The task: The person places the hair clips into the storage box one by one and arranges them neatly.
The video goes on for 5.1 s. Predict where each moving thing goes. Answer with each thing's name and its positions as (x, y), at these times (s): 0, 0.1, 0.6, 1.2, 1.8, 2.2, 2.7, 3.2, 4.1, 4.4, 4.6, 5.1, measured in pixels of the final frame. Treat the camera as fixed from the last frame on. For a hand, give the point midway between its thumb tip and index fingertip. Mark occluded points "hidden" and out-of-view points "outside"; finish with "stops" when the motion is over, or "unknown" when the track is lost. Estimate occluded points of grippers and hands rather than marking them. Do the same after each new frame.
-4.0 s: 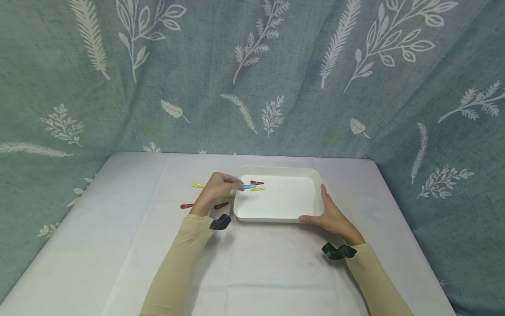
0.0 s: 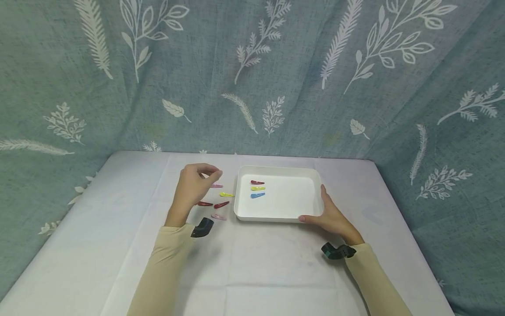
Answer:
dark red hair clip: (189, 205) (189, 205) (189, 205) (189, 205) (189, 205) (189, 205) (190, 204) (190, 201) (196, 192) (203, 190) (206, 188) (218, 187)
left hand: (211, 172) (205, 171) (175, 173) (170, 191) (172, 203) (173, 206) (173, 206) (175, 201) (184, 190) (187, 189) (190, 188) (201, 188)

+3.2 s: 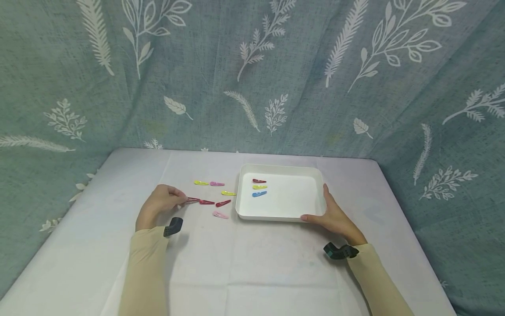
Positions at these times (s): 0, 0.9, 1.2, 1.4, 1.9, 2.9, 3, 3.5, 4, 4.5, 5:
dark red hair clip: (192, 199) (198, 190) (205, 188) (208, 187) (220, 185) (247, 188) (250, 188) (256, 192) (259, 195) (258, 199) (259, 200)
left hand: (177, 200) (186, 188) (189, 187) (191, 186) (203, 186) (231, 186) (233, 186) (241, 191) (244, 195) stops

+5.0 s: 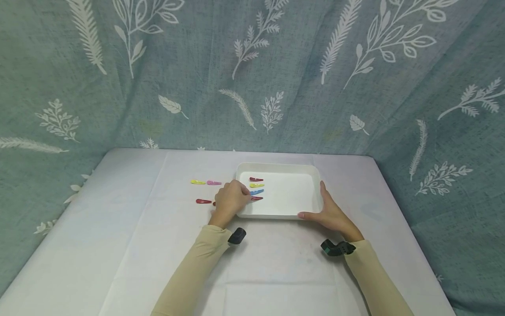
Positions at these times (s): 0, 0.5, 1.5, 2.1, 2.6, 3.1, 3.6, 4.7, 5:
left hand: (240, 196) (240, 196) (237, 190) (204, 171) (178, 168) (179, 176) (183, 181) (185, 182) (184, 178)

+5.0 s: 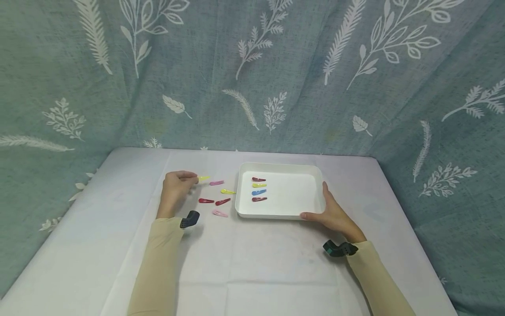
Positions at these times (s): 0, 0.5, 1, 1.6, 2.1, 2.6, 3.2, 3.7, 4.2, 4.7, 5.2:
yellow hair clip: (203, 178) (211, 174) (220, 174) (232, 177) (240, 179) (247, 184) (255, 193) (257, 197) (256, 202) (258, 205) (258, 206)
left hand: (187, 177) (195, 173) (205, 175) (215, 177) (223, 180) (231, 184) (239, 193) (242, 196) (242, 200) (243, 202) (243, 204)

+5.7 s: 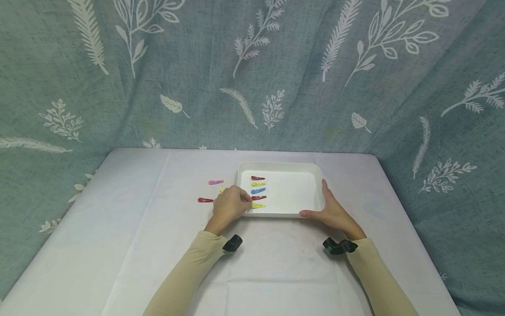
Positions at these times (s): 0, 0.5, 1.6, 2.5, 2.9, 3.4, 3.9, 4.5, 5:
left hand: (242, 204) (241, 204) (235, 191) (206, 169) (199, 166) (198, 174) (201, 183) (202, 185) (205, 182)

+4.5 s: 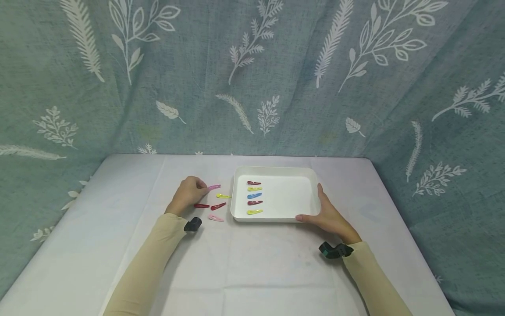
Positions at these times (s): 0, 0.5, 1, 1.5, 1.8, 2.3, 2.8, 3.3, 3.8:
pink hair clip: (214, 187) (215, 188) (219, 184) (228, 181) (233, 179) (246, 175) (255, 173) (263, 173) (268, 177)
left hand: (198, 190) (201, 188) (205, 182) (213, 177) (218, 175) (231, 173) (240, 171) (248, 170) (254, 177)

